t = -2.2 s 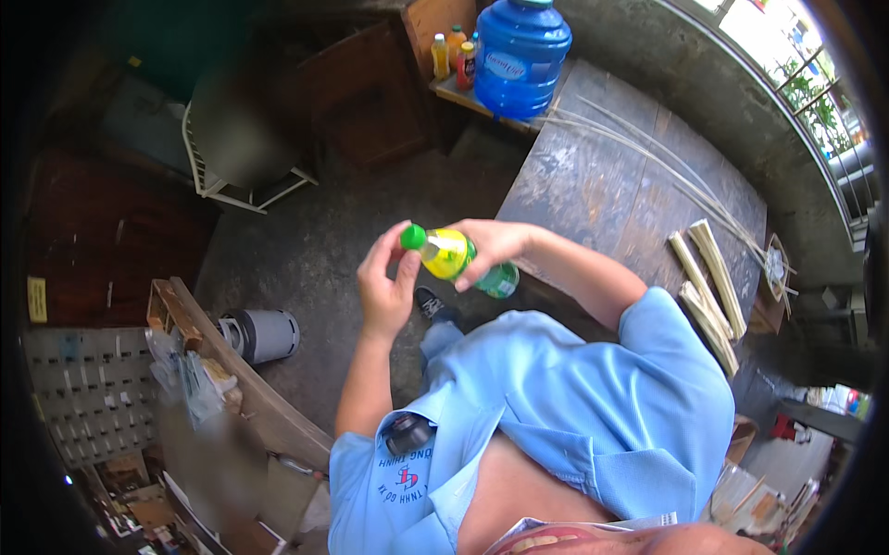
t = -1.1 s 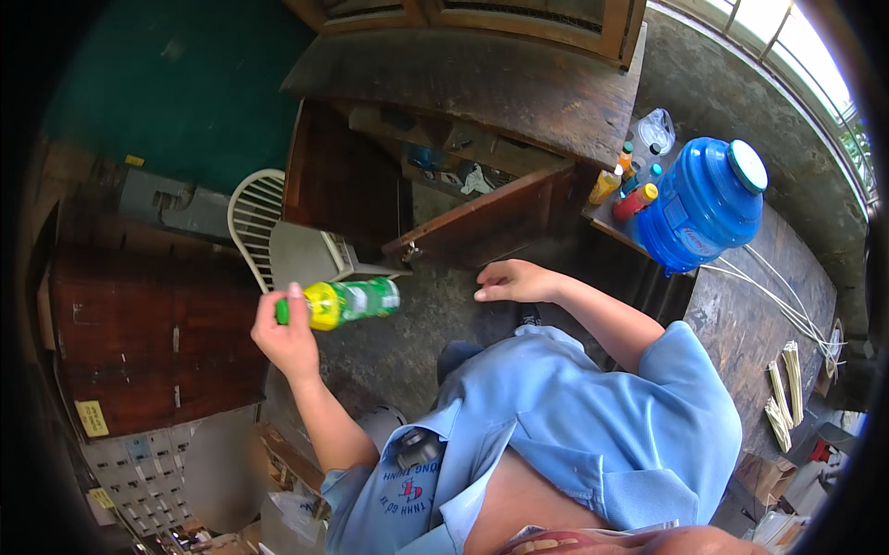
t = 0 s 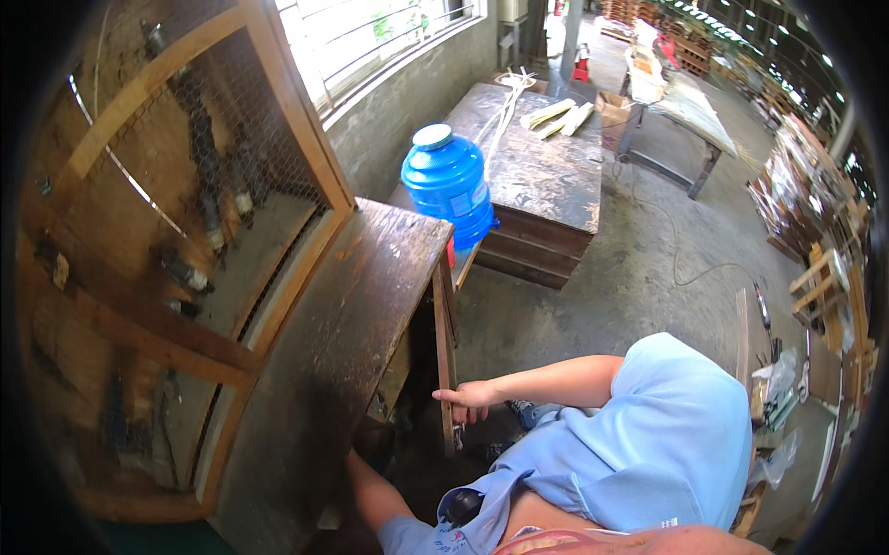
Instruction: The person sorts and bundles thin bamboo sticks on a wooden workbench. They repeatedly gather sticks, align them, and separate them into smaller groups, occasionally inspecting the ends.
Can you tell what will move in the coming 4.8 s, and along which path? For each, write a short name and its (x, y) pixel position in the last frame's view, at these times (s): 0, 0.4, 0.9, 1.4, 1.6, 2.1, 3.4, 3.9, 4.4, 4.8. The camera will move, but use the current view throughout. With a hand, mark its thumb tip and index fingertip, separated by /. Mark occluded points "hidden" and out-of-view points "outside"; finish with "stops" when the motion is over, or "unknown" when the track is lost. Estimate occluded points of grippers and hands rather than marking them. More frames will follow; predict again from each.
dark wooden cabinet door with latch: (446, 354) (435, 343) (431, 345) (414, 362) (405, 368) (406, 369) (424, 351) hidden hidden hidden
dark wooden cabinet door: (377, 553) (377, 553) (402, 542) (357, 523) (344, 525) (352, 506) (378, 446) hidden hidden hidden
left hand: (318, 426)/(310, 432) (321, 444)/(318, 448) outside (354, 502)/(362, 517) (335, 495)/(344, 516) (343, 472)/(344, 493) (495, 371)/(492, 369) (585, 266)/(579, 272) (619, 188)/(615, 193) (609, 178)/(604, 185)
right hand: (432, 393)/(457, 423) (412, 386)/(437, 419) (437, 424)/(433, 423) (401, 428)/(400, 424) (386, 432)/(386, 431) (389, 437)/(397, 431) (571, 371)/(582, 377) (658, 283)/(657, 291) (673, 262)/(672, 272) (671, 207)/(670, 216)

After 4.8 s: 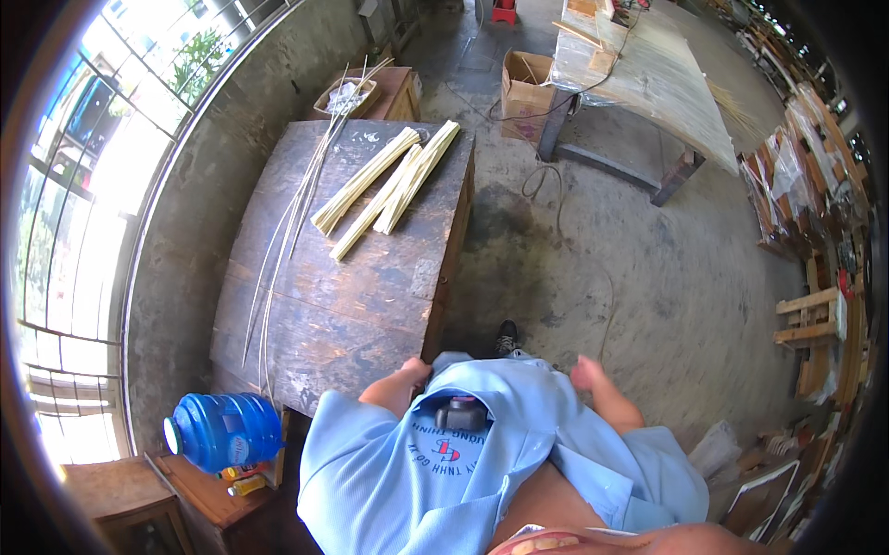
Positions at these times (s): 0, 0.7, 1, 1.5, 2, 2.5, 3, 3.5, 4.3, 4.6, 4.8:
left hand: (437, 359)/(430, 369) (466, 224)/(460, 230) (466, 158)/(461, 166) (465, 179)/(460, 188) (474, 196)/(474, 208) (399, 12)/(405, 47) (387, 42)/(375, 53) (366, 39)/(354, 47) (348, 10)/outside (364, 38)/(375, 31) (389, 154)/(388, 156)
right hand: (574, 352)/(571, 361) (566, 109)/(537, 114) outside outside (499, 165)/(505, 165) outside/(447, 3) (422, 6)/(428, 11) outside/(416, 7) (455, 161)/(455, 159) (443, 152)/(427, 143) (445, 157)/(424, 154)

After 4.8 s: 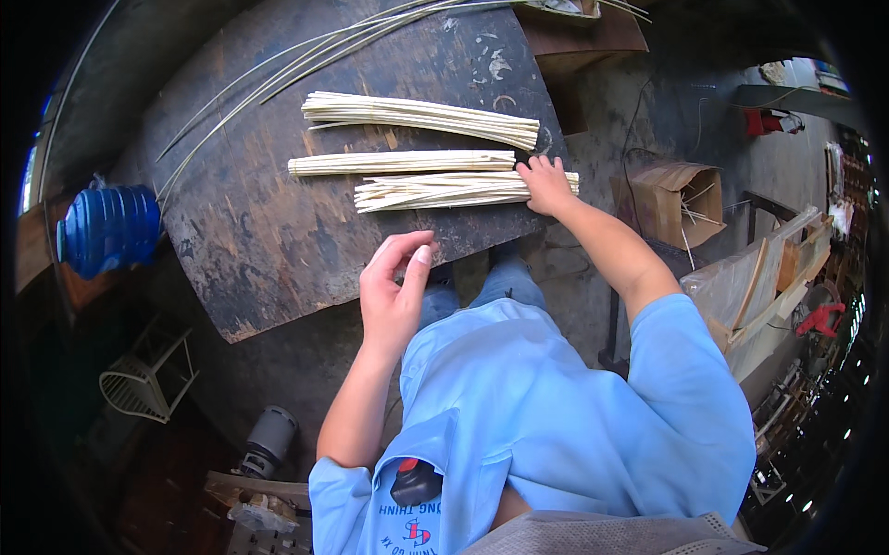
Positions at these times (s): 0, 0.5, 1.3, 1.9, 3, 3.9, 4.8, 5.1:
bundle of bamboo sticks: (465, 190) (459, 213) (444, 232) (490, 251) (362, 194) stops
yellow rubber band: hidden (395, 209) (356, 233) hidden hidden (401, 216) hidden hidden
left hand: (426, 251)/(429, 238) (395, 220)/(384, 219) (349, 231)/(354, 238) (250, 261)/(259, 268) (396, 234)/(404, 243) (388, 212)/(393, 218) (398, 163)/(396, 153) (383, 141)/(375, 140)
right hand: (532, 202)/(523, 171) (533, 240)/(535, 216) (536, 249)/(531, 220) (574, 261)/(571, 235) (405, 242)/(404, 241) (405, 219)/(410, 220) (426, 167)/(435, 159) (433, 134)/(430, 107)

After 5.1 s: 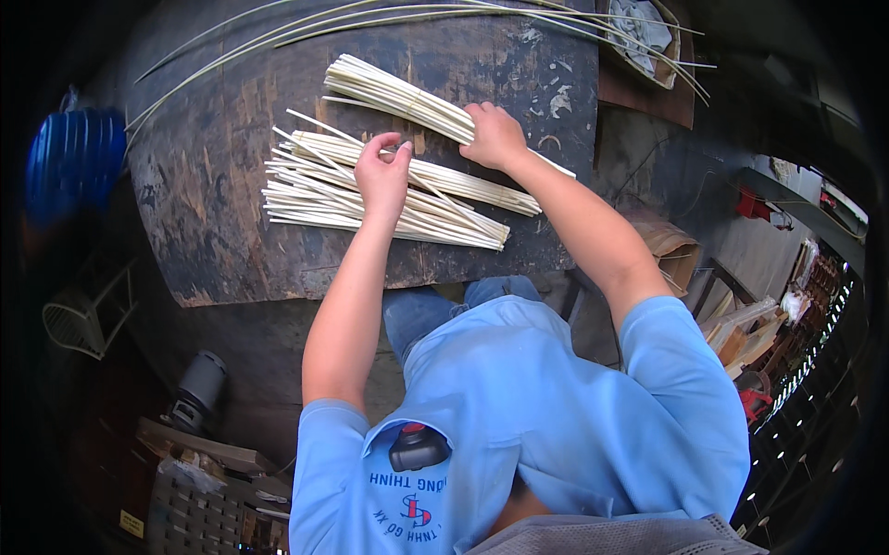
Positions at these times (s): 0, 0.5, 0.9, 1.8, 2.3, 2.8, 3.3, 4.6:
thick bundle of longer bamboo sticks: (444, 118) (469, 140) (479, 151) (481, 156) (509, 186) (506, 193) (498, 193) (503, 128)
yellow rubber band: hidden (413, 114) (433, 129) (481, 166) (406, 138) (402, 151) (399, 163) hidden
left hand: (409, 144)/(397, 137) (448, 137)/(440, 135) (465, 144)/(453, 134) (488, 175)/(476, 174) (427, 135)/(427, 159) (409, 124)/(408, 160) (384, 116)/(388, 143) (374, 117)/(373, 117)
right hand: (462, 149)/(468, 116) (496, 190)/(499, 160) (500, 203)/(505, 175) (526, 213)/(527, 182) (550, 230)/(548, 199) (551, 239)/(549, 207) (552, 246)/(549, 208) (529, 141)/(537, 139)

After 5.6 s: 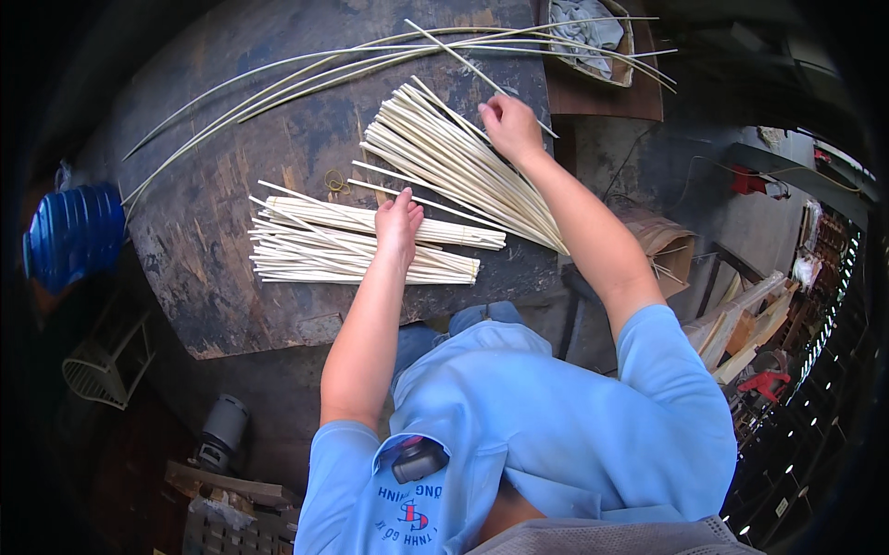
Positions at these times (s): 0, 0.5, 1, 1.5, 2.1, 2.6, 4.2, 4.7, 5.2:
thick bundle of longer bamboo sticks: (465, 169) (462, 158) (480, 195) (549, 281) (580, 275) (626, 290) (587, 269) (548, 298) (550, 321)
left hand: (408, 185)/(401, 195) (477, 168)/(451, 135) (516, 261)/(461, 141) (567, 351)/(570, 217) (615, 344)/(579, 182) (632, 332)/(579, 152) (602, 302)/(581, 195) (571, 333)/(509, 230) (557, 354)/(525, 245)
right hand: (478, 108)/(488, 104) (465, 212)/(463, 138) (483, 270)/(524, 165) (515, 312)/(619, 244) (521, 283)/(631, 213) (621, 305)/(644, 295) unknown

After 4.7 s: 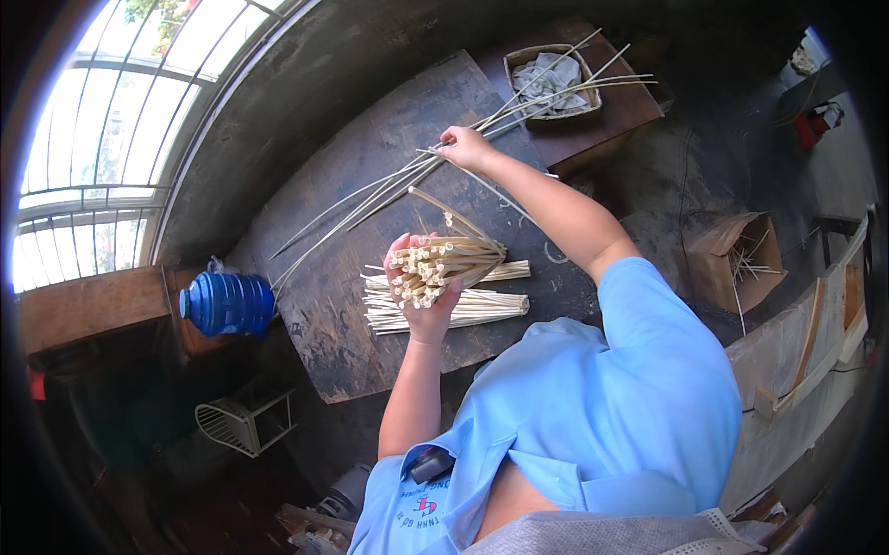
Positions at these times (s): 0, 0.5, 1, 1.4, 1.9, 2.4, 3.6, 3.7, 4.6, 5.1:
thick bundle of longer bamboo sticks: (438, 265) (432, 273) (429, 269) (426, 267) (423, 268) (418, 271) stops
small handful of bamboo sticks: hidden hidden (467, 212) (476, 199) (477, 194) (470, 224) (475, 236) (469, 239) (467, 229) (461, 238)
left hand: (461, 282)/(403, 239) (449, 293)/(401, 240) (443, 290)/(401, 236) (438, 289)/(401, 235) (437, 289)/(398, 234) (436, 290)/(398, 237) (440, 288)/(401, 237) (439, 287)/(400, 237) (435, 285)/(404, 241) (441, 289)/(407, 232)
right hand: (434, 152)/(432, 146) (459, 242)/(427, 204) (453, 243)/(469, 230) (447, 236)/(450, 218) (468, 223)/(448, 204) (463, 278)/(449, 244) (450, 271)/(455, 251) (452, 266)/(460, 248) (445, 260)/(437, 235) (446, 267)/(445, 255)

